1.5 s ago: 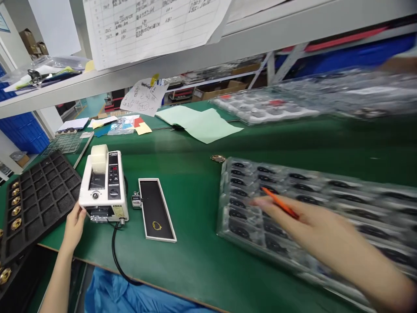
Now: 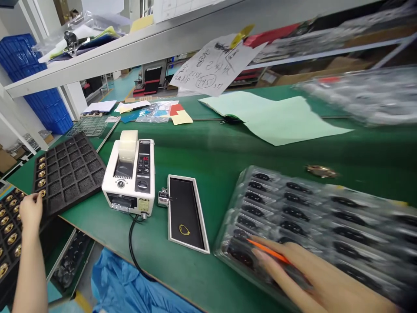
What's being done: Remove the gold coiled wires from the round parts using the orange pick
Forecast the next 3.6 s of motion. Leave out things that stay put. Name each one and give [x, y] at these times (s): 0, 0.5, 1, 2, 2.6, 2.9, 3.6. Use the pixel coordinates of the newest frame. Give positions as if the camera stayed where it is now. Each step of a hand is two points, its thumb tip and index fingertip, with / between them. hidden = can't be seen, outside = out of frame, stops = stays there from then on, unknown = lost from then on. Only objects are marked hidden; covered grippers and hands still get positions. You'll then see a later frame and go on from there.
orange pick: [276, 259] [305, 270] outside outside [320, 301] outside hidden
clear plastic tray of black dials: outside outside [413, 288] stops
round gold watch case: [40, 195] hidden hidden [260, 247] [255, 241] [262, 246] [325, 292]
gold wire ring: hidden hidden hidden [220, 236] [222, 234] [226, 237] [253, 258]

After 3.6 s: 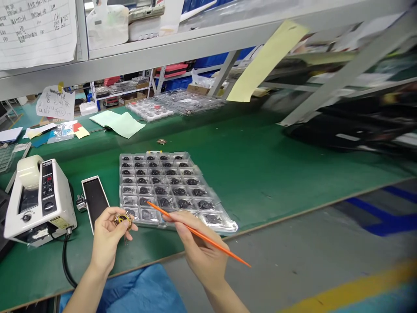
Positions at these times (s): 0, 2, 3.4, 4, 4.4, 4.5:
orange pick: [199, 234] hidden [119, 246] [141, 193] [151, 197] [149, 197]
round gold watch case: [123, 221] hidden [101, 226] [89, 239] [92, 235] [94, 232]
gold wire ring: [123, 220] hidden [100, 240] [101, 216] stops

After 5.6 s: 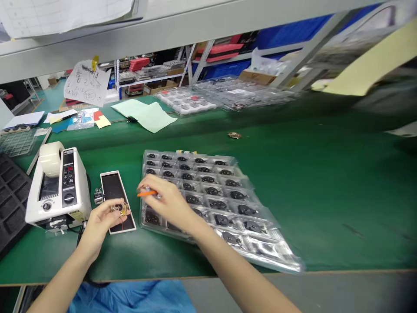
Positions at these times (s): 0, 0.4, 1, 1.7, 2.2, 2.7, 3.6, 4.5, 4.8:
orange pick: [148, 194] [157, 226] [166, 230] [145, 195] [144, 197] [133, 207] [140, 238] [132, 242] [130, 241]
round gold watch case: [120, 210] [135, 208] [126, 202] [121, 202] [122, 201] [118, 202] [112, 214] [110, 231] [108, 231]
left hand: [123, 210]/[124, 202] [137, 208]/[134, 223] [124, 205]/[126, 193] [123, 205]/[122, 190] [124, 205]/[122, 190] [125, 202]/[121, 196] [118, 213]/[109, 216] [111, 231]/[111, 220] [110, 232]/[110, 221]
right hand: [145, 192]/[140, 197] [145, 215]/[134, 208] [146, 204]/[136, 205] [127, 198]/[127, 204] [127, 197]/[125, 203] [125, 200]/[125, 204] [124, 220]/[117, 221] [113, 232]/[111, 232] [114, 234]/[110, 232]

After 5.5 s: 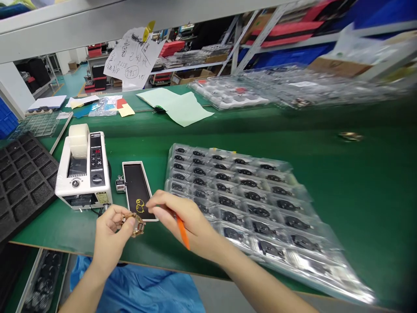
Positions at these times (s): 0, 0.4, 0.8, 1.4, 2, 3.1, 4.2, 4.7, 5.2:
orange pick: [182, 230] [166, 245] [166, 237] [169, 234] [173, 234] [165, 228] [159, 181] [141, 143] [201, 193]
round gold watch case: [134, 224] [132, 229] [133, 227] [138, 224] [146, 233] [146, 234] [136, 188] [134, 148] [156, 144]
round gold watch case: hidden hidden hidden hidden outside outside outside outside [39, 220]
left hand: [137, 217]/[133, 219] [144, 227]/[136, 230] [140, 220]/[135, 234] [106, 222]/[107, 212] [100, 204]/[102, 213] [137, 227]/[131, 243] [50, 228]/[59, 226] outside [43, 210]/[43, 208]
right hand: [148, 210]/[146, 214] [140, 226]/[156, 243] [141, 223]/[155, 241] [142, 224]/[153, 240] [156, 233]/[156, 246] [154, 233]/[154, 243] [145, 189]/[149, 199] [141, 144]/[143, 147] [195, 178]/[182, 203]

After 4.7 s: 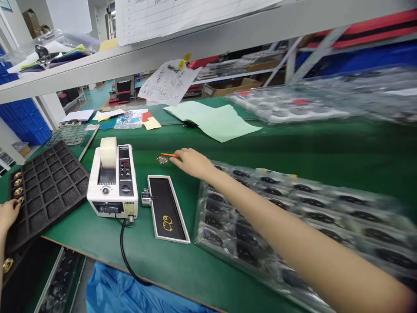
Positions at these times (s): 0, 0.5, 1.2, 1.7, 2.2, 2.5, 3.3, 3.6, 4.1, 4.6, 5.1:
orange pick: [171, 156] [250, 218] [233, 262] [260, 295] [204, 290] [278, 283] [192, 270] [188, 256] [195, 269] [184, 256] [187, 256]
round gold watch case: [162, 160] [218, 160] stops
round gold watch case: [19, 201] [80, 216] [175, 224] [179, 225] [176, 227] [175, 232] [177, 239] [179, 240] [178, 237] [177, 241] [170, 235]
gold wire ring: hidden hidden [167, 227] [170, 227] [169, 228] [168, 233] [169, 241] [170, 240] [172, 239] [168, 238] [164, 236]
left hand: [25, 199]/[19, 205] [78, 208]/[77, 207] [160, 226]/[168, 216] [165, 228]/[165, 211] [167, 227]/[162, 211] [173, 233]/[166, 220] [178, 247]/[175, 234] [170, 250]/[174, 230] [170, 249]/[169, 225] [163, 253]/[169, 226] [162, 249]/[160, 223]
right hand: [171, 157]/[173, 160] [243, 199]/[224, 226] [207, 248]/[190, 247] [209, 270]/[198, 258] [177, 257]/[165, 247] [221, 251]/[206, 243] [181, 248]/[172, 244] [181, 240]/[174, 240] [178, 247]/[182, 262] [177, 238]/[170, 239] [174, 237]/[172, 244]

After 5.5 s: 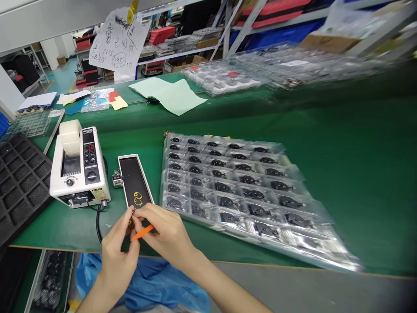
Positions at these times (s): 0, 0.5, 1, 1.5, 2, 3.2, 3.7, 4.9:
orange pick: [143, 232] [149, 243] [149, 191] [181, 154] [169, 158] [150, 208] [154, 205] [140, 206]
round gold watch case: [131, 223] [133, 220] [125, 217] [129, 224] [132, 220] [129, 209] [129, 210] [131, 213]
gold wire ring: [132, 218] [133, 220] [141, 183] [132, 179] stops
left hand: [130, 232]/[132, 207] [133, 230]/[130, 206] [131, 221]/[124, 204] [126, 217]/[127, 215] [129, 214]/[130, 206] [127, 214]/[121, 195] [132, 216]/[125, 196] [133, 217]/[127, 198]
right hand: [137, 215]/[133, 220] [139, 219]/[140, 231] [150, 194]/[149, 200] [183, 158]/[175, 160] [176, 157]/[177, 160] [139, 204]/[133, 213] [132, 208]/[135, 217] [132, 205]/[135, 215]

